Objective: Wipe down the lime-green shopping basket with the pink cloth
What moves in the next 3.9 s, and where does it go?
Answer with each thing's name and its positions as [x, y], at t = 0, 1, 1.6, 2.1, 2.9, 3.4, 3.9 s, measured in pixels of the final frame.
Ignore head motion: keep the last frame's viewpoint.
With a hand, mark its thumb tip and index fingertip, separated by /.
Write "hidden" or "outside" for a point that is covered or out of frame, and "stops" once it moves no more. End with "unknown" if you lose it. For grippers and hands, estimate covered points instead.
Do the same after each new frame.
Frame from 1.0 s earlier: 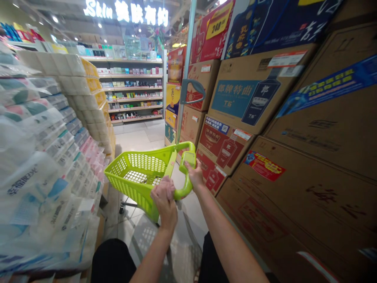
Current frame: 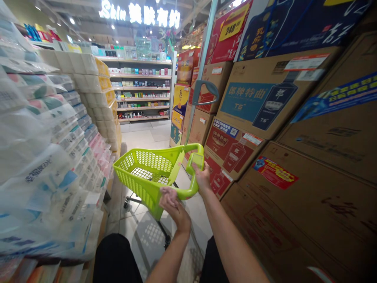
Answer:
lime-green wheeled shopping basket: [157, 175] [165, 172] [164, 173] [162, 174] [160, 175] [164, 173] [165, 176]
pink cloth: hidden [171, 195] [157, 177] [149, 176] [142, 178] [138, 179] [150, 181]
right hand: [194, 163]/[202, 160] [200, 163]/[212, 162] unknown

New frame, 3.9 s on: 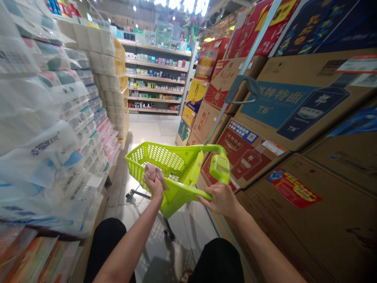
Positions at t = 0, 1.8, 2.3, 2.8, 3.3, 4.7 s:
lime-green wheeled shopping basket: [171, 171] [171, 172] [170, 170] [169, 174] [168, 178] [168, 172]
pink cloth: [154, 174] [135, 168] [162, 185] [124, 166] hidden [155, 186]
left hand: [153, 177]/[152, 174] [137, 168]/[134, 167] [159, 189]/[160, 186] [132, 169]/[129, 166] unknown
right hand: [198, 195]/[209, 199] [195, 198]/[207, 203] [195, 198]/[207, 203] [196, 202]/[208, 208] [195, 205]/[208, 209] [192, 198]/[205, 206]

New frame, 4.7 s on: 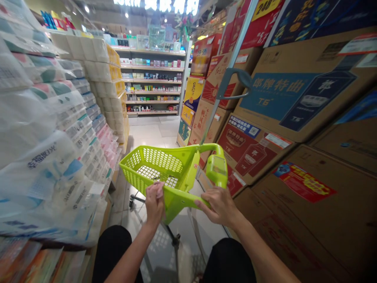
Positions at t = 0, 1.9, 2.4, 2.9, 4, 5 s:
lime-green wheeled shopping basket: [168, 175] [172, 178] [172, 177] [172, 175] [181, 176] [181, 178]
pink cloth: [157, 189] hidden [166, 212] hidden [164, 176] [149, 175]
right hand: [195, 200]/[209, 207] [200, 191]/[204, 201] [199, 191]/[203, 202] [201, 190]/[207, 201] [196, 179]/[202, 187] [197, 179]/[201, 186]

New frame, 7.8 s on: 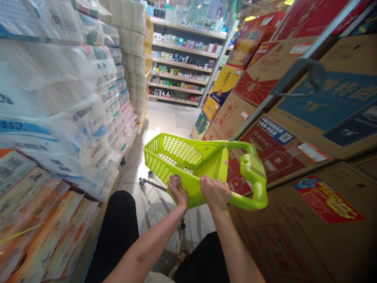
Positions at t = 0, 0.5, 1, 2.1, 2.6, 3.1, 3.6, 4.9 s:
lime-green wheeled shopping basket: [191, 167] [193, 171] [195, 172] [200, 170] [204, 167] [203, 169] [200, 171] [201, 172]
pink cloth: hidden [179, 188] [169, 181] [167, 182] [161, 167] [164, 183] hidden hidden
right hand: [206, 175]/[208, 183] [216, 181]/[218, 189] [203, 178]/[209, 184] [190, 181]/[185, 183] [191, 179]/[192, 186] [197, 184]/[197, 190] [193, 185]/[193, 190] [193, 186]/[193, 192]

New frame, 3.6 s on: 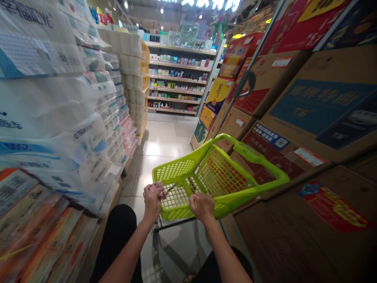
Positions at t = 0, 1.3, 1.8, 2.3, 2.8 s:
lime-green wheeled shopping basket: [200, 181] [201, 181] [201, 182] [204, 181] [207, 185]
pink cloth: hidden hidden [153, 181] [155, 176] [156, 171]

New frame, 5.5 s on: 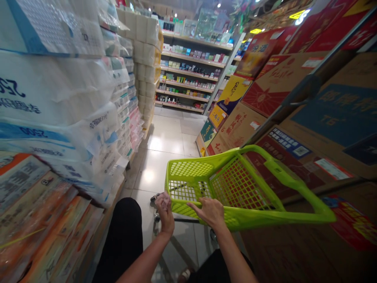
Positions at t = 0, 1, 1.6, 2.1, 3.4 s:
lime-green wheeled shopping basket: [216, 189] [216, 184] [212, 182] [211, 181] [204, 180]
pink cloth: hidden [180, 191] [182, 207] hidden [165, 217]
right hand: [190, 201]/[200, 206] [197, 202]/[201, 210] [197, 206]/[196, 212] [195, 213]/[193, 219] [195, 222]/[199, 229]

